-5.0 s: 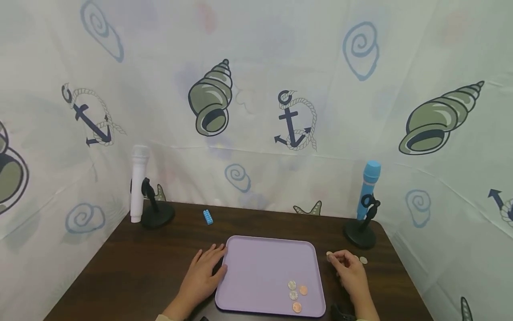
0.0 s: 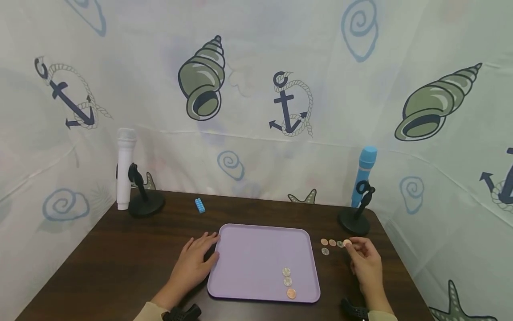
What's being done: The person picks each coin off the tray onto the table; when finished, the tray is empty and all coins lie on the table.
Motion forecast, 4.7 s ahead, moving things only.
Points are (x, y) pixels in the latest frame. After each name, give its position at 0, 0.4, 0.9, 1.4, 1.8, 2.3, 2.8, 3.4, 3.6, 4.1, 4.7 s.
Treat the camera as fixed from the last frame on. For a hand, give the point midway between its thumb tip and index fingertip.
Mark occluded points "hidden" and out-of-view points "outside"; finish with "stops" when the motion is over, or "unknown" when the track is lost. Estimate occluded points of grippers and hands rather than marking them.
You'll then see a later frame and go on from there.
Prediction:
copper coin: (346, 243) (343, 244) (346, 245) (335, 250) stops
silver coin: (286, 272) (286, 272) (286, 272) (286, 272) (286, 272) (286, 272) (286, 272) (286, 272) (286, 272) (292, 255) (356, 243)
right hand: (341, 240) (337, 243) (338, 243) (330, 248) (328, 251) (340, 241) (303, 245) (278, 273) (281, 273) (286, 255) (347, 243)

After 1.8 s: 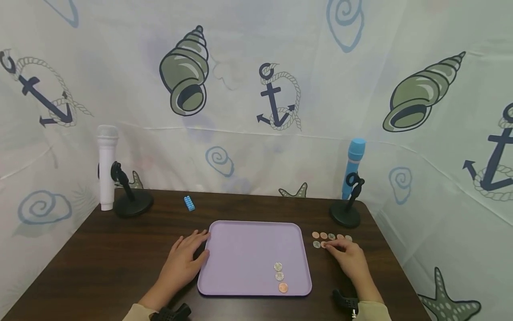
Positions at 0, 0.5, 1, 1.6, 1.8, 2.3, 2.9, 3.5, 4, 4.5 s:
silver coin: (278, 267) (278, 267) (278, 267) (278, 267) (278, 267) (283, 249) (346, 235) (336, 237) (337, 237) (331, 243)
right hand: (319, 245) (331, 234) (293, 239) (269, 269) (272, 268) (277, 250) (337, 236) (331, 235) (330, 238) (326, 244)

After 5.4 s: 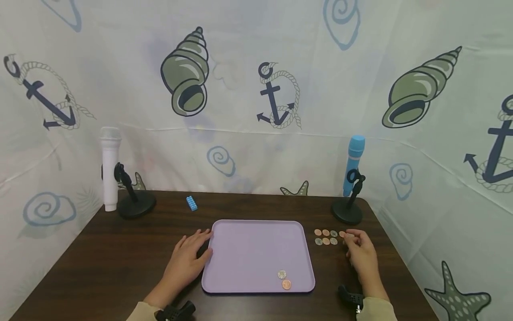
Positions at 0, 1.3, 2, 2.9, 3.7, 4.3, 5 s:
silver coin: (282, 274) (282, 273) (283, 269) (350, 235) (347, 241) (344, 243) (341, 242)
right hand: (338, 232) (271, 274) (276, 266) (344, 233) (341, 239) (337, 243) (337, 242)

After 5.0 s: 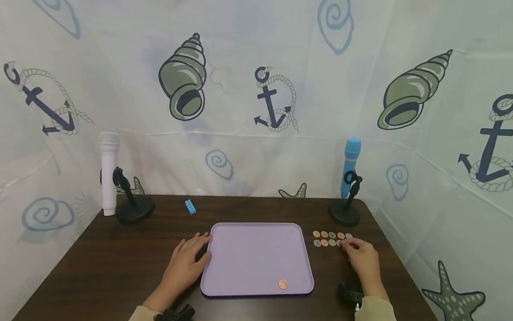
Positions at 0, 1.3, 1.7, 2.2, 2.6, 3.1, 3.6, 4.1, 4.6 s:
copper coin: (283, 284) (283, 285) (278, 275) (282, 270) (284, 264) (321, 235) (356, 236) (352, 243) hidden
right hand: (335, 242) (271, 275) (269, 275) (276, 271) (277, 262) (317, 235) (349, 234) (345, 244) unknown

